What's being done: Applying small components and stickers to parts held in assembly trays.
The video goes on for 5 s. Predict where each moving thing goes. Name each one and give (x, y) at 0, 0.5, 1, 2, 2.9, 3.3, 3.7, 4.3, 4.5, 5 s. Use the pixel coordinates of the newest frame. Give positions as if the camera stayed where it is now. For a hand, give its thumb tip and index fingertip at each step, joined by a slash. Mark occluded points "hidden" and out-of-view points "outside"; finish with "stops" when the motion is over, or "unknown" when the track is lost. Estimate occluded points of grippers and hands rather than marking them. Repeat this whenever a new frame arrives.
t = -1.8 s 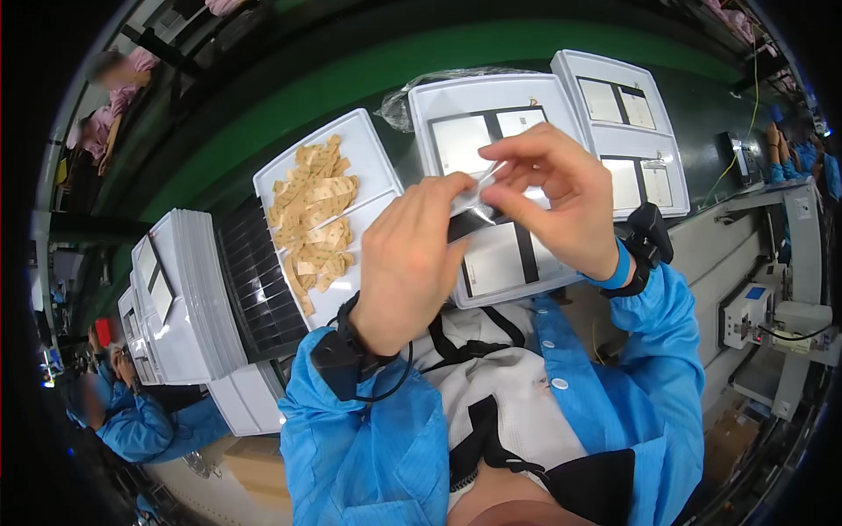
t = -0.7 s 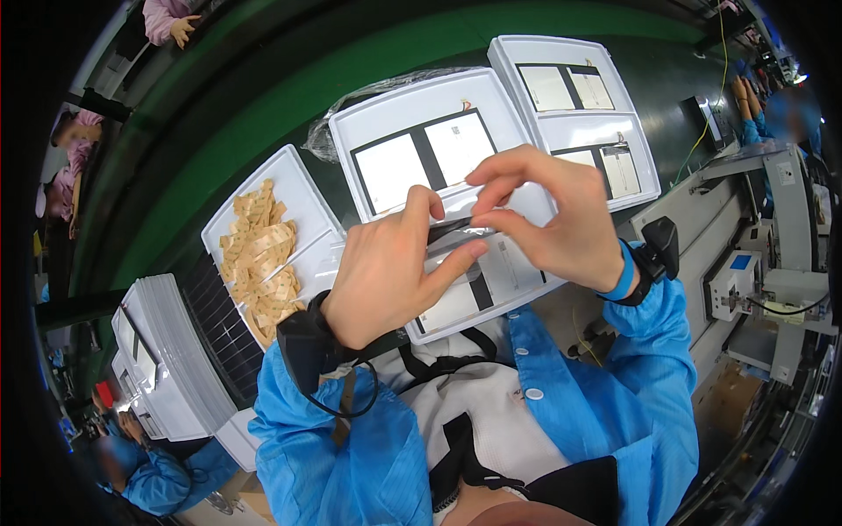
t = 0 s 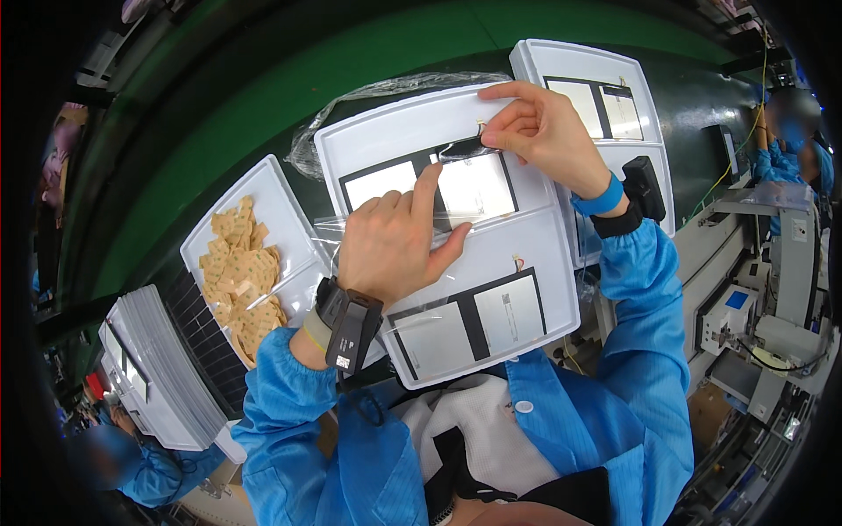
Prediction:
clear plastic backing sheet: (382, 237) (384, 238) (385, 235) (405, 263) (370, 348) (369, 370) (365, 449) (450, 393) (456, 393) (460, 391)
black sticker strip: hidden hidden hidden hidden (382, 295) (384, 318) (508, 272) stops
left hand: (458, 226)/(430, 162) (458, 224)/(434, 154) (456, 223)/(428, 153) (479, 260)/(435, 149) (364, 306)/(353, 290) (382, 315)/(356, 334) (345, 388)/(345, 380) (477, 331)/(476, 299) (477, 331)/(475, 298) (474, 331)/(486, 284)
right hand: (487, 138)/(481, 101) (482, 142)/(479, 106) (480, 140)/(481, 107) (460, 231)/(450, 206) (412, 322)/(396, 267) (407, 339)/(385, 297) (546, 281)/(543, 219) (526, 272)/(516, 219) stops

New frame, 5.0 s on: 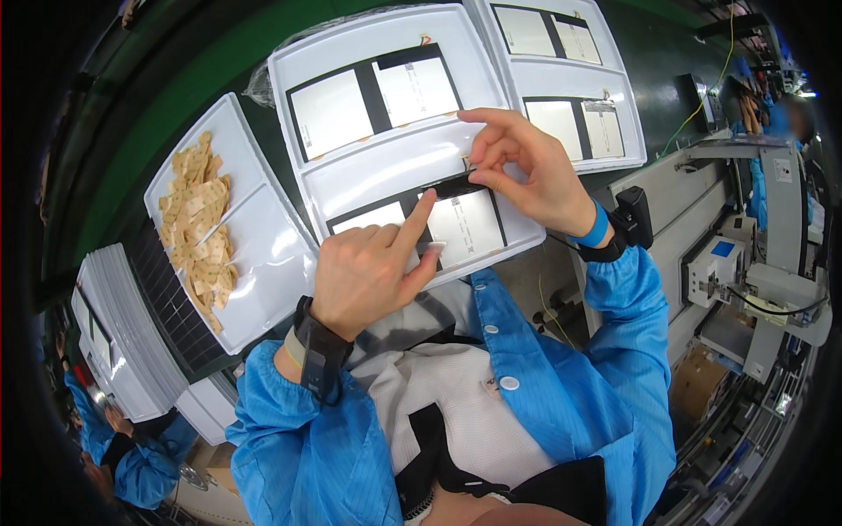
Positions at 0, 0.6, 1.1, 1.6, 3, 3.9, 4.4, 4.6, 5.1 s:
clear plastic backing sheet: (414, 318) (419, 319) (399, 328) (345, 311) (419, 303) (480, 304) (475, 286) (473, 279) (468, 262)
black sticker strip: (408, 55) (408, 55) (408, 55) (419, 40) hidden hidden hidden hidden hidden
white tray with two battery packs: (401, 142) (401, 142) (401, 142) (404, 140) (565, 69) (544, 0) outside (206, 62) (105, 160)
stack of white trays with battery packs: (559, 72) (559, 72) (559, 72) (559, 72) (557, 81) (542, 11) (316, 10) (215, 74) (115, 167)
left hand: (428, 250)/(435, 189) (426, 242)/(431, 191) (393, 261)/(368, 235) (320, 203)/(302, 229) (442, 192)/(425, 202) (480, 217)/(464, 213) (483, 205)/(470, 204) (475, 209)/(465, 211) (470, 192)/(458, 193)
right hand: (477, 181)/(462, 119) (467, 181)/(458, 120) (505, 221)/(506, 173) (534, 160)/(546, 160) (612, 143)/(628, 143) (603, 15)/(599, 14) outside outside/(252, 1) (148, 152)/(158, 128)

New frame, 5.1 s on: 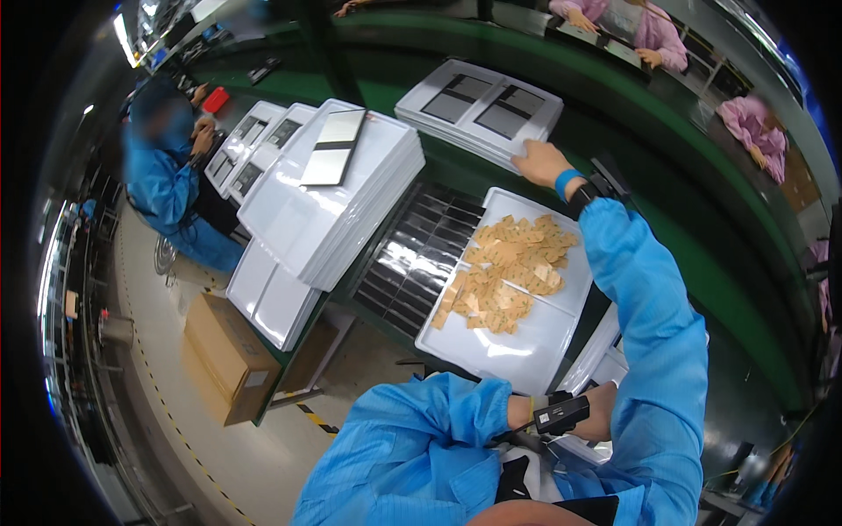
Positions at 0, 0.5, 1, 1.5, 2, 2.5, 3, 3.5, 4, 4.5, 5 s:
clear plastic backing sheet: (579, 454) (448, 389) (424, 324) (517, 493) hidden hidden hidden hidden hidden hidden hidden
white tray with two battery packs: (480, 103) (439, 89) stops
stack of white trays with battery packs: (476, 117) (437, 98) stops
sheet of black sticker strips: (421, 256) (421, 256) (421, 256) (421, 256) (421, 256) (421, 256) (421, 256) (421, 256) (421, 256) (439, 236) (417, 239)
left hand: (620, 425)/(614, 419) (435, 322)/(444, 302) (368, 328)/(375, 318) (512, 484)/(523, 475) (549, 452)/(537, 447) (517, 387)/(523, 390) (343, 150)/(322, 128) (365, 145)/(333, 114) outside (419, 304)/(403, 278) (402, 290)/(392, 260)
right hand: (512, 159)/(526, 154) (474, 252)/(464, 281) (471, 307)/(437, 298) (535, 490)/(520, 477) (553, 446)/(557, 451) (508, 477)/(518, 471) (547, 447)/(553, 433) (526, 443)/(532, 426) (513, 439)/(519, 422) (521, 457)/(528, 438) (526, 494)/(526, 464)

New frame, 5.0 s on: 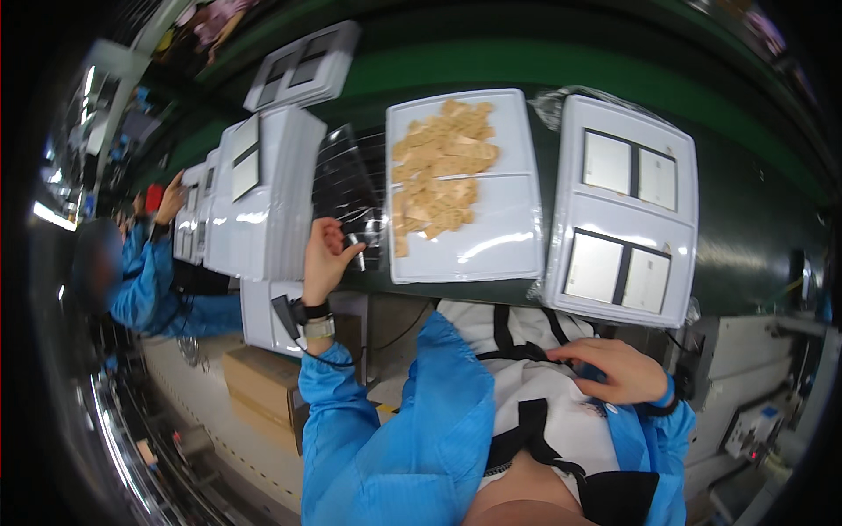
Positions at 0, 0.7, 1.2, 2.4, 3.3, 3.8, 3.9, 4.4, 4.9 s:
sheet of black sticker strips: (350, 195) (597, 219) (610, 258) (598, 269) (588, 257) (590, 248) stops
black sticker strip: hidden hidden hidden (625, 205) (656, 160) (645, 162) stops
left hand: (363, 246)/(340, 226) (554, 314)/(560, 305) (624, 229)/(615, 162) (618, 216)/(610, 200) (643, 194)/(627, 163) (631, 185)/(630, 163) (633, 185)/(637, 159) stops
right hand: (572, 387)/(555, 353) (644, 269)/(655, 204) (653, 260)/(662, 218) (638, 219)/(644, 189) (679, 161)/(678, 147) (666, 159)/(665, 146) (668, 161)/(666, 147) (664, 159)/(667, 147) (669, 162)/(681, 145)

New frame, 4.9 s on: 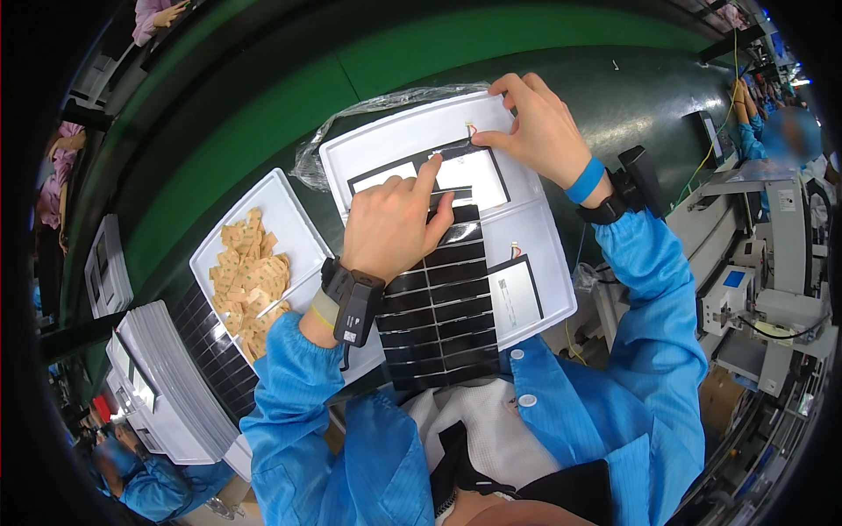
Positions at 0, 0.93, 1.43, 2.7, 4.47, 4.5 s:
sheet of black sticker strips: (435, 296) (402, 361) (440, 401) (466, 382) (416, 403) (421, 403)
white tray with two battery packs: (450, 226) (450, 226) (450, 226) (450, 226) (452, 260) (456, 255)
black sticker strip: (458, 150) (462, 154) (462, 154) (462, 154) (461, 175) (468, 169)
black sticker strip: hidden hidden (414, 415) (504, 281) (502, 292) (506, 287)
left hand: (447, 197)/(439, 157) (364, 322)/(338, 288) (425, 374)/(401, 360) (478, 314)/(488, 288) (405, 317)/(386, 336) (409, 315)/(388, 336)
right hand: (488, 135)/(495, 104) (460, 290)/(452, 252) (454, 379)/(457, 355) (517, 254)/(516, 218) (555, 245)/(560, 233) (555, 244)/(560, 234)

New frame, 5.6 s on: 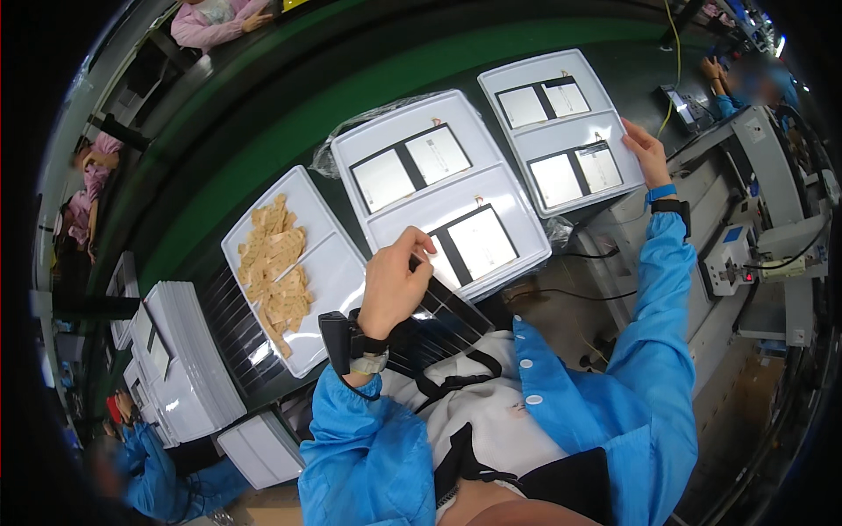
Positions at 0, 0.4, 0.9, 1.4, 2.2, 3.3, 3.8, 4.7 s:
sheet of black sticker strips: (441, 322) (433, 324) (449, 338) (402, 308) (415, 299) (406, 271) (405, 269) (410, 279)
black sticker strip: (558, 82) (544, 95) stops
plastic-wrapped stack of white trays: (438, 197) (438, 197) (425, 220) (416, 229) stops
black sticker strip: hidden hidden hidden hidden (408, 259) (413, 170) (409, 169) (411, 163)
left hand: (424, 264)/(426, 251) (418, 280)/(421, 268) (419, 305)/(419, 298) (350, 298)/(336, 280) (398, 278)/(389, 261) (409, 211)/(390, 191) (406, 210)/(397, 171) (401, 206)/(393, 176)
right hand: (623, 138)/(620, 121) (515, 167)/(507, 136) (496, 191)/(483, 150) (461, 225)/(438, 179) (428, 254)/(409, 209) (428, 156)/(420, 129) (424, 158)/(418, 130) (450, 175)/(439, 149)

